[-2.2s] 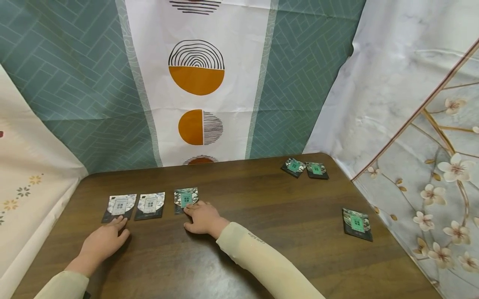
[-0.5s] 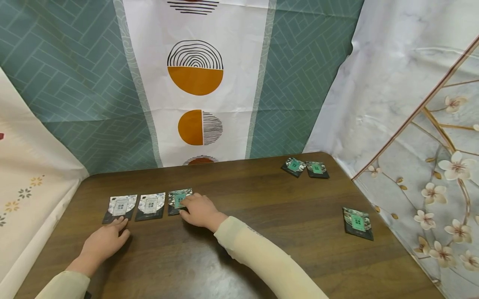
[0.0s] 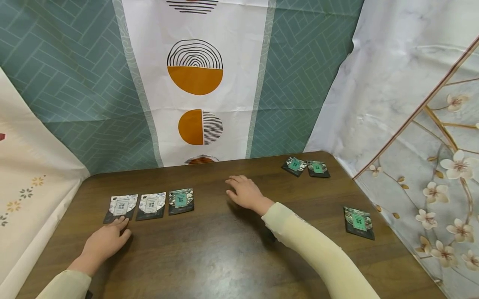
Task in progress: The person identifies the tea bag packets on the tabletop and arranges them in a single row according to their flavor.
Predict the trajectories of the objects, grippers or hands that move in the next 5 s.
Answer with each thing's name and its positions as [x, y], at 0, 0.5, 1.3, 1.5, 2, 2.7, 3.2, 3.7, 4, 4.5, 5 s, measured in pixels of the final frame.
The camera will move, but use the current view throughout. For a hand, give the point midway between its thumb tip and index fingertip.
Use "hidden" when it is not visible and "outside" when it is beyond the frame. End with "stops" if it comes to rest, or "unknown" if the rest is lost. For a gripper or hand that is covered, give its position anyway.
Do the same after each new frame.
teal and black tea bag packet: [294, 166] [294, 166] [294, 165] [294, 166] [290, 168] [278, 172] [267, 176] [253, 181] [245, 184] [231, 189] [221, 193]
right hand: [224, 186] [271, 173] [285, 173] [285, 174] [282, 177] [272, 185] [262, 190] [249, 196] [241, 199] [227, 206] [215, 211]

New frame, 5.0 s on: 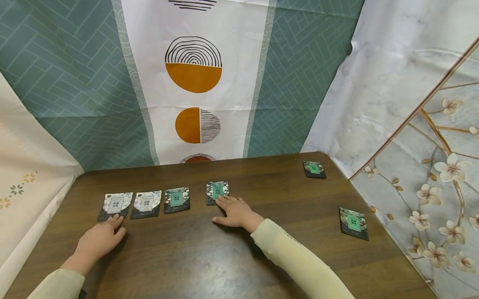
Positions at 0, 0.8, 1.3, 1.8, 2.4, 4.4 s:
teal and black tea bag packet: [218, 193] [206, 195] stops
right hand: [212, 210] [199, 213] [201, 211] [202, 210] [229, 208] [336, 233]

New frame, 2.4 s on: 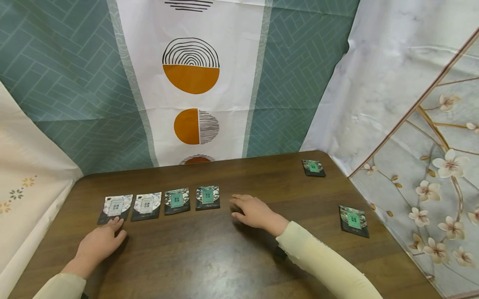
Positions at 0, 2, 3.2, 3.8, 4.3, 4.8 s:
green and black tea bag packet: [354, 221] [348, 217] [292, 201] [275, 197] [260, 194] [248, 193]
right hand: [229, 208] [336, 231] [285, 221] [268, 217] [253, 215] [240, 213]

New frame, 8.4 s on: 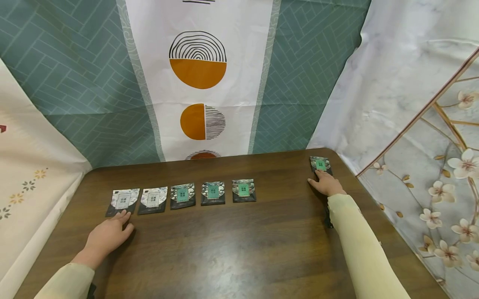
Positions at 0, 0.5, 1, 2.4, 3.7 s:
green and black tea bag packet: [321, 165] [318, 168] [307, 173] [277, 184] [273, 189]
right hand: [311, 175] [307, 179] [296, 184] [269, 200] [265, 205]

